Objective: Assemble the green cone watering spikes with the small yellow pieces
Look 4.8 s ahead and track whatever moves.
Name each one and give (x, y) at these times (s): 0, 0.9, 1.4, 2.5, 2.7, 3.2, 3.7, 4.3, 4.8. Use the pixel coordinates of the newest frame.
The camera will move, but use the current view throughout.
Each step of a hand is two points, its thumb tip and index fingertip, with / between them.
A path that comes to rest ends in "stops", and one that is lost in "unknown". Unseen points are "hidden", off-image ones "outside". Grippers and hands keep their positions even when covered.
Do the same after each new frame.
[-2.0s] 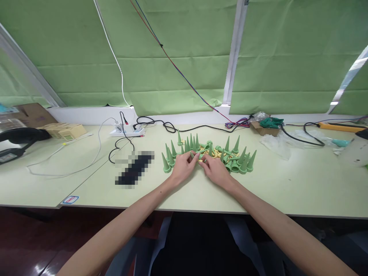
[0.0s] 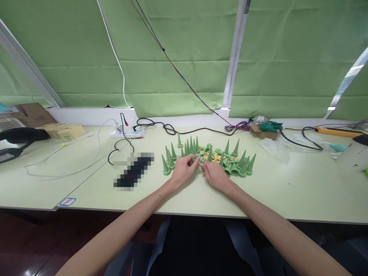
green cone watering spike: (193, 160) (173, 137) (175, 143) stops
green cone watering spike: hidden (196, 156) (196, 156) (197, 155) (196, 155) (190, 159) (192, 161) (191, 162) (196, 166)
left hand: (200, 158)/(195, 169) (177, 138)/(172, 139) (174, 147)/(172, 144) (195, 157)/(196, 160) (193, 156)/(195, 160) (193, 160)/(193, 157) (194, 165)/(194, 165) (194, 165)/(192, 167) (196, 160)/(194, 166)
right hand: (202, 164)/(203, 172) (199, 162)/(202, 174) (198, 163)/(203, 175) (203, 166)/(203, 170) (205, 165)/(204, 165) (205, 155)/(200, 155) (204, 155)/(200, 154) (204, 161)/(199, 157) (201, 159)/(197, 158)

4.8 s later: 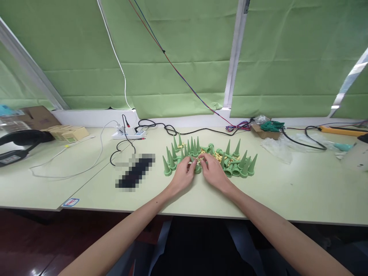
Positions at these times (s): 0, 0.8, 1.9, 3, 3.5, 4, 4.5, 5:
green cone watering spike: (197, 167) (197, 167) (195, 167) (197, 165) (198, 161) (198, 161) (199, 158) (197, 162)
left hand: (197, 161)/(195, 167) (196, 158)/(196, 162) (193, 158)/(195, 161) (196, 162)/(197, 163) (195, 161)/(194, 159) (200, 163)/(197, 166) (193, 158)/(195, 166) (197, 160)/(198, 165)
right hand: (202, 160)/(198, 159) (198, 159)/(202, 163) (199, 158)/(202, 167) (199, 160)/(206, 170) (202, 153)/(205, 164) (201, 153)/(207, 165) (203, 152)/(208, 163) (200, 157)/(206, 167)

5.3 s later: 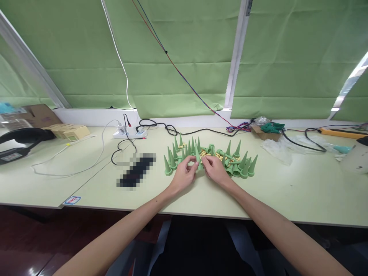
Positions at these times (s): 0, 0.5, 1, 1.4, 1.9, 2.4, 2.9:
green cone watering spike: (198, 161) (197, 163) (196, 162) (196, 163) (192, 163) (189, 161) (187, 159)
left hand: (200, 163)/(199, 162) (197, 158)/(198, 168) (199, 160)/(195, 171) (198, 160)/(196, 170) (197, 161)/(194, 164) (194, 163)/(192, 158) (191, 162)/(189, 156)
right hand: (202, 157)/(208, 168) (195, 169)/(201, 174) (196, 169)/(198, 174) (196, 169)/(198, 173) (204, 166)/(201, 159) (205, 158)/(198, 157) (202, 156)/(198, 156)

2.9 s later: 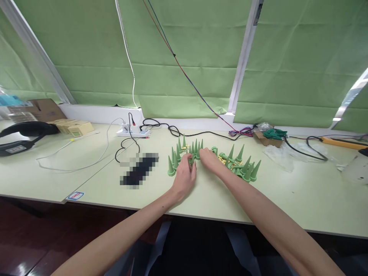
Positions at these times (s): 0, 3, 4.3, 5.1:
green cone watering spike: (191, 160) (192, 163) (195, 166) (197, 167)
left hand: (195, 164)/(193, 157) (195, 165)/(195, 162) (202, 167)/(199, 162) (202, 172)/(200, 169)
right hand: (205, 158)/(201, 158) (205, 159)/(200, 158) (207, 167)/(207, 169) (204, 167)/(205, 169)

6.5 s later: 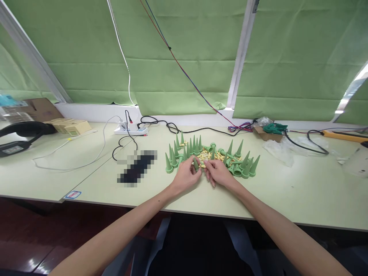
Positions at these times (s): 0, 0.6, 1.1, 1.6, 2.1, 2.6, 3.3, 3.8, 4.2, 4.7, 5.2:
right hand: (202, 159)/(206, 173) (202, 159)/(203, 168) (201, 162)/(203, 168) (201, 162)/(204, 170) (202, 160)/(205, 171) (202, 161)/(205, 170) (202, 160)/(204, 170) (202, 162)/(206, 172) (201, 166)/(202, 166) (204, 168)/(204, 172) (203, 168)/(206, 175)

